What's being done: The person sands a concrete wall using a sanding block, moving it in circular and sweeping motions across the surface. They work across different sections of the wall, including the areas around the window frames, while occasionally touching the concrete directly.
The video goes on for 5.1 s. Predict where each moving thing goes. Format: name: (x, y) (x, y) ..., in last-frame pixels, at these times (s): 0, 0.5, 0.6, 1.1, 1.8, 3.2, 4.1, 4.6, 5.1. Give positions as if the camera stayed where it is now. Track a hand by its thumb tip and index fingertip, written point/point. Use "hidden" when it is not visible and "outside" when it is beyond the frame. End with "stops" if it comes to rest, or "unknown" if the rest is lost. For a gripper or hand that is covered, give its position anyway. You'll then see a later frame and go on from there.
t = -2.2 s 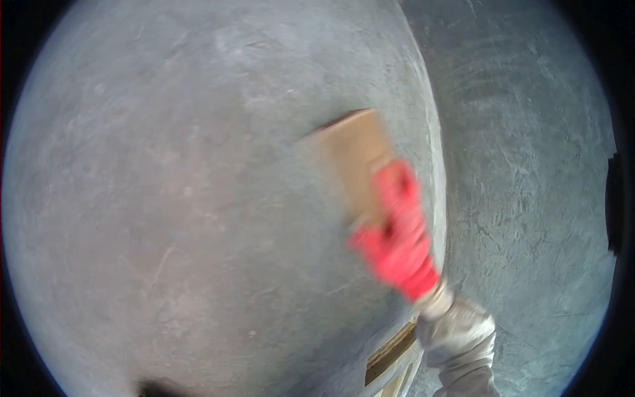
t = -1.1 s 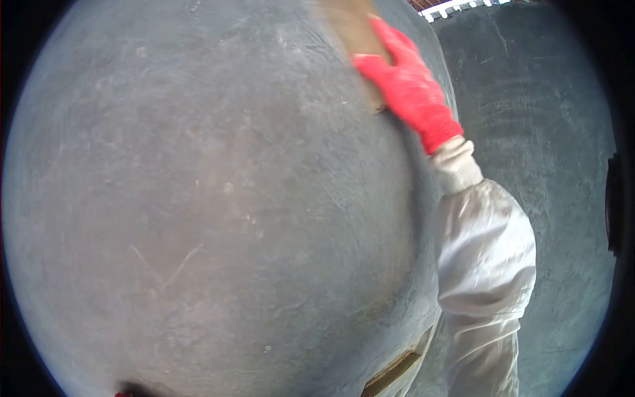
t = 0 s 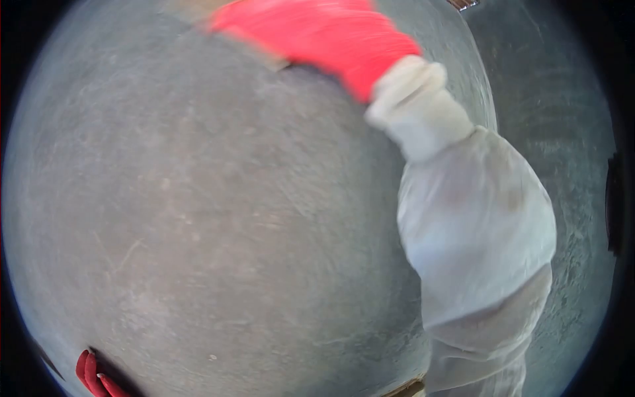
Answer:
brown rectangular sanding block: (216, 22) (445, 65) (335, 77) (440, 57) (362, 150) hidden hidden hidden (431, 354)
right hand: (228, 17)/outside (438, 67)/(456, 57) (338, 100)/(360, 35) (429, 56)/(442, 47) (388, 202)/(408, 128) unknown

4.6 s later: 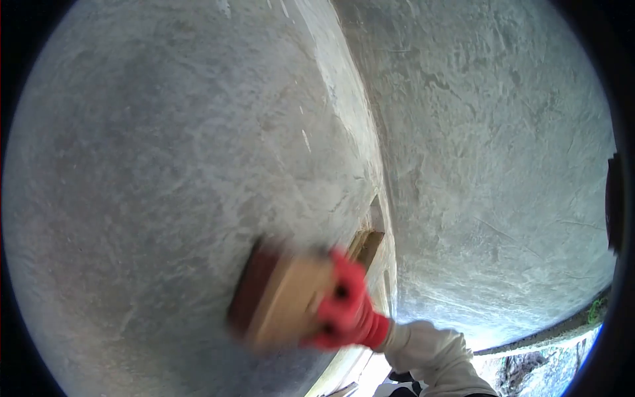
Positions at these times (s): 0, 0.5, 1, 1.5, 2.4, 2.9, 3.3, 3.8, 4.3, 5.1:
brown rectangular sanding block: hidden (326, 229) (319, 254) (231, 350) hidden hidden hidden hidden hidden hidden

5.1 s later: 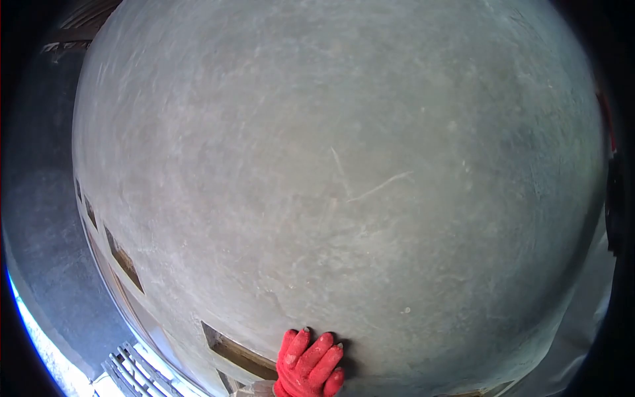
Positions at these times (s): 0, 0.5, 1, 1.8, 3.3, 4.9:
left hand: (339, 370)/(334, 342) (322, 373)/(320, 347) (312, 358)/(305, 332) (314, 361)/(315, 335) (331, 357)/(329, 335) (194, 291)/(191, 269)

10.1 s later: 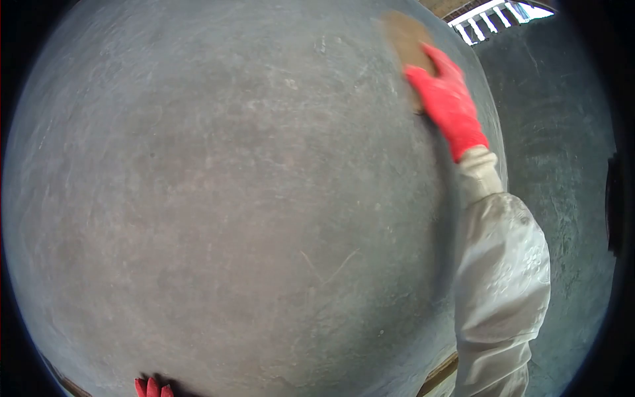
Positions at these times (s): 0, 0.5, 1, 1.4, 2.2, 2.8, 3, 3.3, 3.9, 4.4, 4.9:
brown rectangular sanding block: (414, 58) (443, 75) (397, 81) (421, 79) (449, 78) (442, 74) (492, 107) (446, 95) (459, 131) (472, 154) (497, 183)
right hand: (407, 65)/(424, 42) (437, 69)/(451, 63) (393, 61)/(396, 48) (335, 81)/(349, 29) (448, 90)/(457, 68) (443, 83)/(449, 64) (487, 103)/(496, 102) (451, 111)/(464, 83) (462, 147)/(473, 118) (469, 177)/(486, 145) (492, 193)/(506, 175)

